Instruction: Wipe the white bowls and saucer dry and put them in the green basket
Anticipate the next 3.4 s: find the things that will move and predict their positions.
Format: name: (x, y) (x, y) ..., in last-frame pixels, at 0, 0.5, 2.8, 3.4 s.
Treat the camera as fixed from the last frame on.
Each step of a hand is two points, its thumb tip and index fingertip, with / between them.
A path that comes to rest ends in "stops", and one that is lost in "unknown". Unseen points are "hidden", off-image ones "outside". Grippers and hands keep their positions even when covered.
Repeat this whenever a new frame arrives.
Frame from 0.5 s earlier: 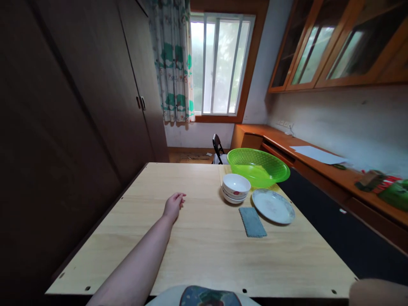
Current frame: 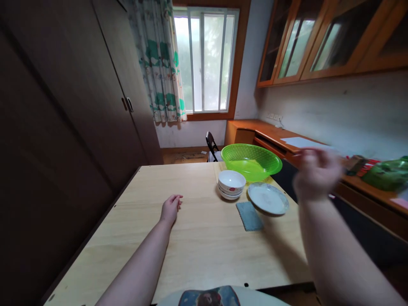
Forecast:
green plastic basket: (251, 162) hidden (143, 199) (142, 197)
left hand: (181, 195)/(182, 196) (181, 195)/(183, 196) (141, 235)/(146, 228) (141, 235)/(142, 225)

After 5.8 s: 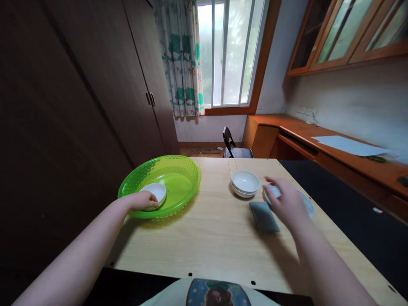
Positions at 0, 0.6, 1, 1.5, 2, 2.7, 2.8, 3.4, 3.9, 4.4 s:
white bowl: (245, 182) (244, 180) (197, 206) (178, 177) (182, 190) (178, 192) stops
white bowl: (244, 192) (244, 192) (244, 192) (244, 192) (244, 192) (245, 184) (244, 185) (218, 200) (174, 164) (167, 172)
left hand: (159, 204)/(157, 205) (160, 216)/(168, 210) (196, 230)/(203, 228) (182, 185)/(181, 190) (181, 199)/(182, 202) (177, 208)/(178, 212) (178, 207)/(179, 210) (206, 223)/(213, 218) (178, 174)/(174, 174) (171, 179)/(171, 178)

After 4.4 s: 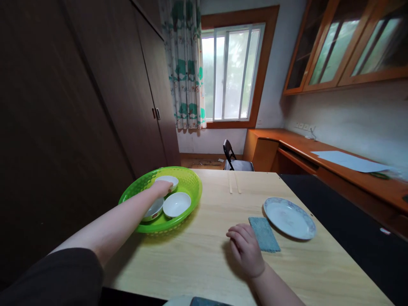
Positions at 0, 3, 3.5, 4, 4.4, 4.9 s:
patterned white saucer: (289, 218) hidden (234, 173) (179, 173) (180, 179) (180, 179)
left hand: (171, 191)/(170, 189) (152, 225)/(158, 225) (147, 222)/(150, 228) (147, 224)/(149, 231) stops

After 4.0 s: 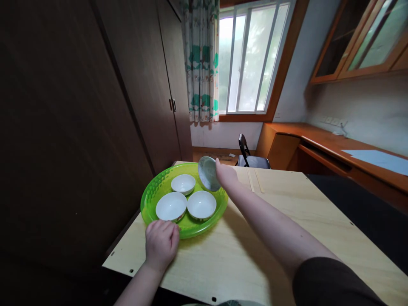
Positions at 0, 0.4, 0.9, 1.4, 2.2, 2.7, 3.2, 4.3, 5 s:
pair of wooden chopsticks: (256, 181) (256, 181) (253, 176) (254, 181) (200, 193) (192, 200) stops
blue-grey cloth: (299, 241) (299, 241) (299, 241) (299, 241) (299, 241) (299, 241) (296, 249) (225, 207) (225, 214)
right hand: (219, 170)/(217, 159) (214, 172)/(213, 170) (250, 184)/(259, 180) (255, 189)/(258, 187) (193, 190)/(195, 192) (272, 207)/(277, 210) (288, 237)/(289, 227) (230, 197)/(228, 195) (233, 205)/(231, 206)

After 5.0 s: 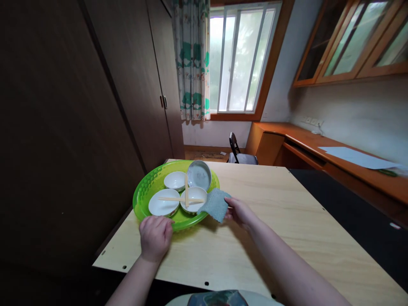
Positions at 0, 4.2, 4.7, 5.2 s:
blue-grey cloth: (215, 205) (201, 175) stops

